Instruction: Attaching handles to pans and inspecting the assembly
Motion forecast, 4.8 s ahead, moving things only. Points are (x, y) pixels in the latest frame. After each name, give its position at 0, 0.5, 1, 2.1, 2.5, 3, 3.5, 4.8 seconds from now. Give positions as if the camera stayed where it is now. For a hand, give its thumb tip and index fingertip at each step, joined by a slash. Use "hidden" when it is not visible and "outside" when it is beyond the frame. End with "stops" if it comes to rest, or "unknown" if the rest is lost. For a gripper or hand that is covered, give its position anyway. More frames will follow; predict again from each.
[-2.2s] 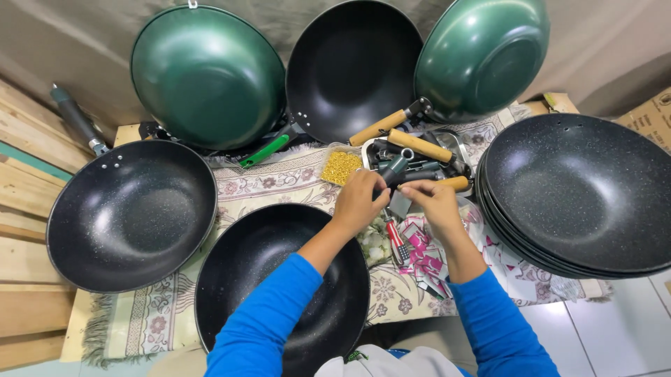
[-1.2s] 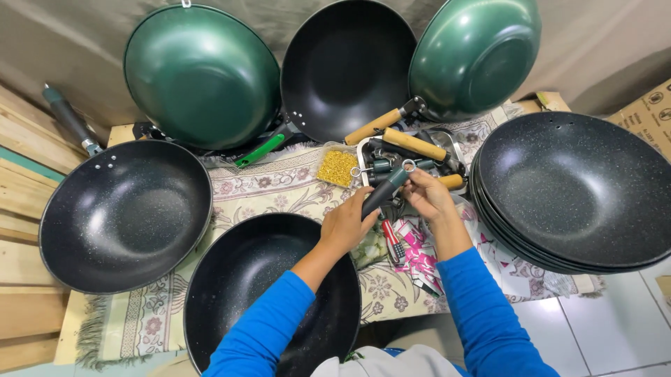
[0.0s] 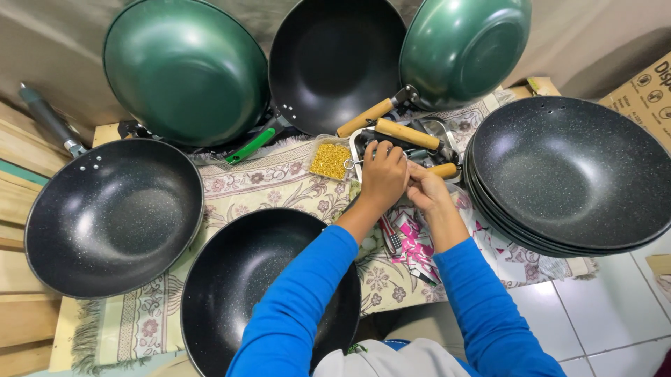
left hand: (405, 160)/(401, 161) (406, 157)/(403, 158) (410, 153)/(410, 154) (401, 153)/(401, 153) (400, 154)/(402, 150) (400, 156)/(399, 141) (400, 156)/(399, 142) (401, 157)/(410, 147)
right hand: (407, 163)/(404, 157) (408, 161)/(407, 156) (415, 168)/(417, 166) (407, 153)/(410, 149) (408, 159)/(412, 148) stops

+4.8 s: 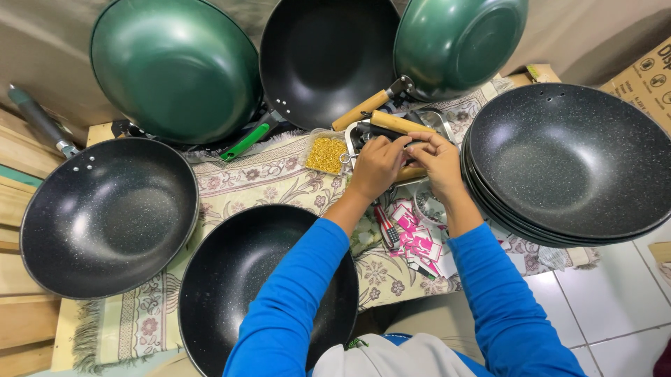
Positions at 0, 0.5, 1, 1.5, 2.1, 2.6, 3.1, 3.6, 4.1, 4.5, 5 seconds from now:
pale green patterned rag: (365, 231) (365, 231) (365, 231) (365, 231) (346, 223) (361, 216) (362, 155) (317, 189) (336, 146) (308, 197) (325, 169)
left hand: (400, 148)/(409, 138) (399, 151)/(406, 138) (399, 151)/(396, 139) (370, 176)/(366, 156) (343, 200)/(328, 194) (342, 195)/(326, 191) (343, 197)/(327, 194) (338, 201)/(328, 201) (342, 198)/(327, 195) stops
right hand: (408, 148)/(411, 134) (405, 151)/(411, 133) (408, 149)/(415, 133) (397, 166)/(395, 157) (355, 217)/(351, 206) (381, 217)/(368, 204) (372, 136)/(379, 121) (316, 191)/(329, 174) (345, 142)/(347, 133) (307, 190)/(322, 180) (326, 162)/(337, 159)

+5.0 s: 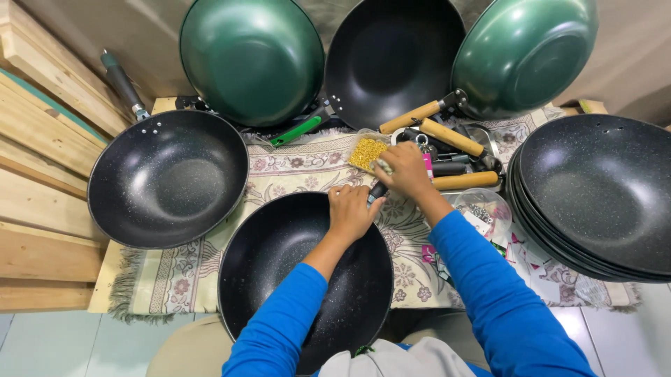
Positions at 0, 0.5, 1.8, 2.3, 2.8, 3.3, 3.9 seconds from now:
pale green patterned rag: (382, 165) (392, 150) (390, 151) (366, 182) (402, 138) (400, 138) (362, 182)
right hand: (372, 164)/(382, 163) (383, 147)/(395, 149) (382, 147)/(395, 149) (356, 180)/(368, 179) (394, 137)/(408, 139) (393, 136)/(407, 139) (353, 180)/(368, 180)

